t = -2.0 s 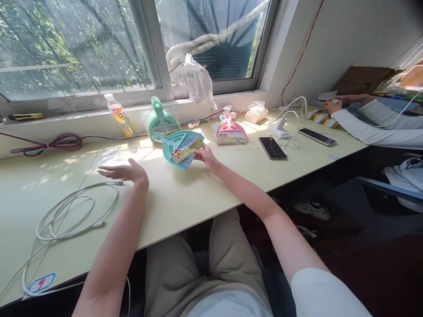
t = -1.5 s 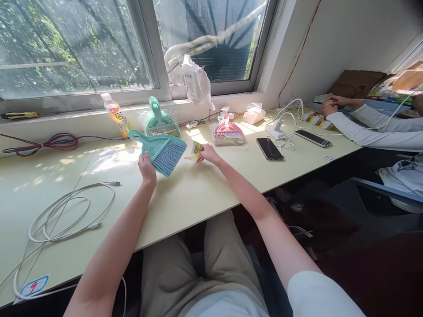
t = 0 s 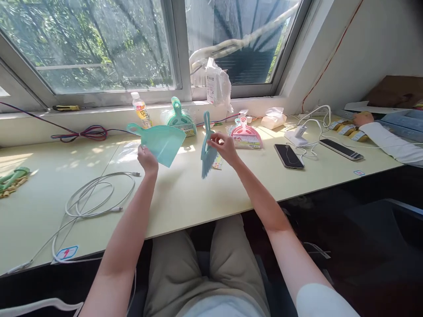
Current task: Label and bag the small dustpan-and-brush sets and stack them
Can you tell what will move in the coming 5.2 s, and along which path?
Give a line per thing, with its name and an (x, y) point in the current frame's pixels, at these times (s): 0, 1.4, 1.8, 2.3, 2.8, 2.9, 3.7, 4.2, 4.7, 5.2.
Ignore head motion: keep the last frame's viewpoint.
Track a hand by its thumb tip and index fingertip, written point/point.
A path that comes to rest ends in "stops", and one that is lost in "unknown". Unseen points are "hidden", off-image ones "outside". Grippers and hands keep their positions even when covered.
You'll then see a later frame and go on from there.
teal dustpan: (162, 143) (217, 181) (216, 179) (212, 176) (192, 155) (183, 151) (180, 153) (184, 156) (189, 152) (195, 152)
small teal brush: (208, 151) (217, 181) (217, 179) (213, 177) (193, 156) (184, 152) (181, 153) (184, 155) (189, 151) (195, 151)
colorful paper label: (217, 162) (217, 162) (217, 162) (217, 162) (217, 162) (228, 165) (220, 166) (192, 160) (188, 155) (195, 154)
left hand: (144, 146)/(150, 144) (193, 169)/(199, 159) (190, 168)/(198, 165) (189, 164)/(196, 157) (190, 157)/(186, 151) (180, 154)/(175, 148) (178, 156)/(171, 150) (185, 157)/(179, 152) (189, 160)/(182, 150) (151, 152)/(148, 145)
right hand: (206, 142)/(207, 144) (206, 173)/(210, 170) (205, 171)/(209, 170) (203, 169)/(206, 168) (217, 149)/(216, 146) (218, 157)/(218, 152) (213, 164)/(209, 161) (204, 150)/(209, 151) (204, 149)/(208, 151) (202, 155)/(206, 151)

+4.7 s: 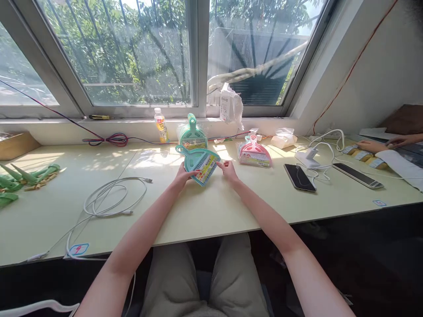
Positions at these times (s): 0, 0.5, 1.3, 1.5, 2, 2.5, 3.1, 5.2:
teal dustpan: (200, 164) (206, 164) (206, 166) (204, 162) (202, 163) (207, 157) (208, 157) (205, 162)
small teal brush: (200, 163) (206, 164) (205, 164) (204, 161) (202, 162) (207, 157) (208, 157) (205, 162)
clear plastic bag: (149, 159) (148, 160) (181, 156) (189, 147) (191, 150) (204, 153) (206, 153) (205, 160)
left hand: (200, 172)/(194, 162) (166, 161)/(164, 154) (180, 160)/(184, 158) (189, 159)/(185, 150) (190, 160)/(188, 154) (204, 169)/(209, 166) (203, 169)/(203, 162) (199, 173)/(202, 172)
right hand: (215, 162)/(218, 164) (213, 168)/(216, 164) (210, 169)/(214, 165) (208, 168)/(213, 164) (208, 167)/(213, 163) (212, 163)/(218, 160) (217, 160)/(219, 159) (220, 162)/(217, 155)

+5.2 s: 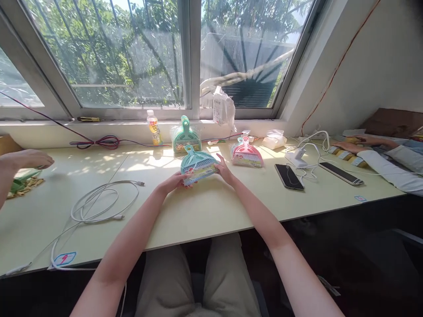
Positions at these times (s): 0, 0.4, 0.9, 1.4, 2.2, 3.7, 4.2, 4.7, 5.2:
teal dustpan: (198, 165) (204, 161) (203, 163) (224, 158) (243, 153) (240, 157) (249, 159) (252, 152) (258, 151)
small teal brush: (198, 165) (204, 161) (203, 163) (224, 158) (243, 153) (240, 157) (249, 159) (252, 152) (258, 151)
colorful paper label: (200, 172) (205, 167) (204, 171) (224, 165) (242, 160) (238, 163) (251, 165) (254, 158) (259, 156)
clear plastic bag: (198, 163) (204, 160) (203, 162) (224, 156) (242, 152) (240, 155) (249, 157) (252, 151) (258, 150)
left hand: (192, 175)/(196, 175) (198, 175)/(180, 157) (193, 171)/(183, 159) (198, 177)/(199, 174) (199, 180)/(200, 179) stops
right hand: (213, 164)/(211, 157) (217, 163)/(215, 155) (216, 174)/(217, 164) unknown

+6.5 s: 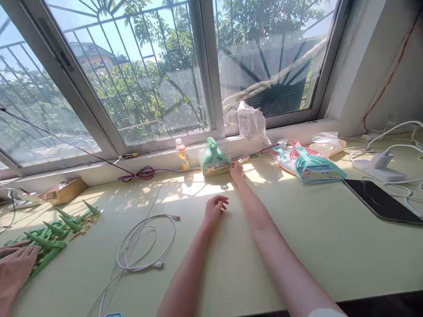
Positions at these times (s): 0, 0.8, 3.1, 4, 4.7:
teal dustpan: (215, 161) (232, 197) (232, 185) (239, 197) (224, 196)
small teal brush: (215, 161) (232, 197) (234, 184) (242, 198) (266, 195)
colorful paper label: (217, 168) (240, 207) (262, 196) (311, 221) (311, 221)
clear plastic bag: (215, 159) (233, 197) hidden (194, 191) (194, 191)
left hand: (224, 202)/(227, 201) (225, 196)/(220, 187) unknown
right hand: (228, 166)/(228, 165) (253, 189)/(252, 185) (249, 184)/(250, 180) (239, 194)/(238, 189) (261, 183)/(265, 184)

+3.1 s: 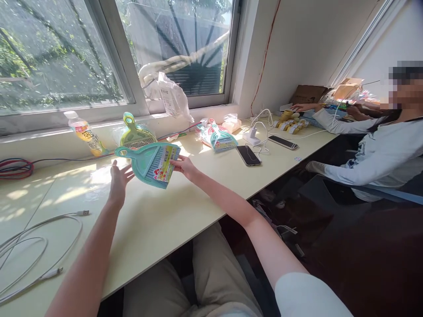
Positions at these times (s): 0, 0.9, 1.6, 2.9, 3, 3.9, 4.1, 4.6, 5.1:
teal dustpan: (152, 164) (159, 174) (148, 176) (183, 191) (183, 192) (173, 182) (172, 180) (150, 169) (150, 169)
small teal brush: (153, 163) (162, 174) (186, 167) (184, 191) (184, 191) (175, 184) (174, 182) (154, 168) (154, 169)
colorful paper label: (165, 165) (191, 173) (191, 173) (191, 173) (191, 173) (191, 173) (191, 173) (185, 172) (191, 175)
right hand: (166, 160)/(169, 156) (157, 170)/(156, 166) (179, 157)/(184, 158) (169, 186)/(171, 184) (168, 186)/(171, 184) (166, 173)/(164, 157) (164, 171)/(164, 155) (183, 173)/(180, 164) (184, 175)/(180, 166)

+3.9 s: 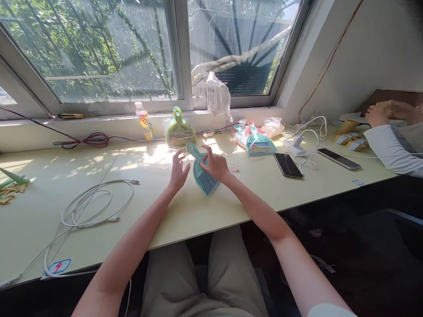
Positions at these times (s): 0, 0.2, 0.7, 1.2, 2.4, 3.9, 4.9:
teal dustpan: (205, 173) (204, 171) (188, 157) (188, 157) (186, 157) (197, 159) (193, 150)
small teal brush: (206, 175) (205, 173) (191, 157) (191, 157) (187, 156) (197, 159) (193, 149)
colorful paper label: (233, 170) (233, 170) (220, 165) (226, 170) (197, 157) (200, 159) (198, 151)
clear plastic bag: (153, 156) (153, 156) (153, 156) (153, 156) (153, 156) (150, 160) (177, 141)
left hand: (191, 163)/(186, 149) (196, 162)/(195, 156) (187, 162)/(183, 156) (188, 164)/(182, 154) (193, 165)/(183, 157) (163, 164)/(169, 159) (172, 151)/(176, 151)
right hand: (202, 163)/(203, 148) (201, 161)/(203, 147) (215, 167)/(213, 158) (216, 169)/(213, 160) (200, 159)/(199, 154) (207, 162)/(207, 158) (202, 157)/(206, 155)

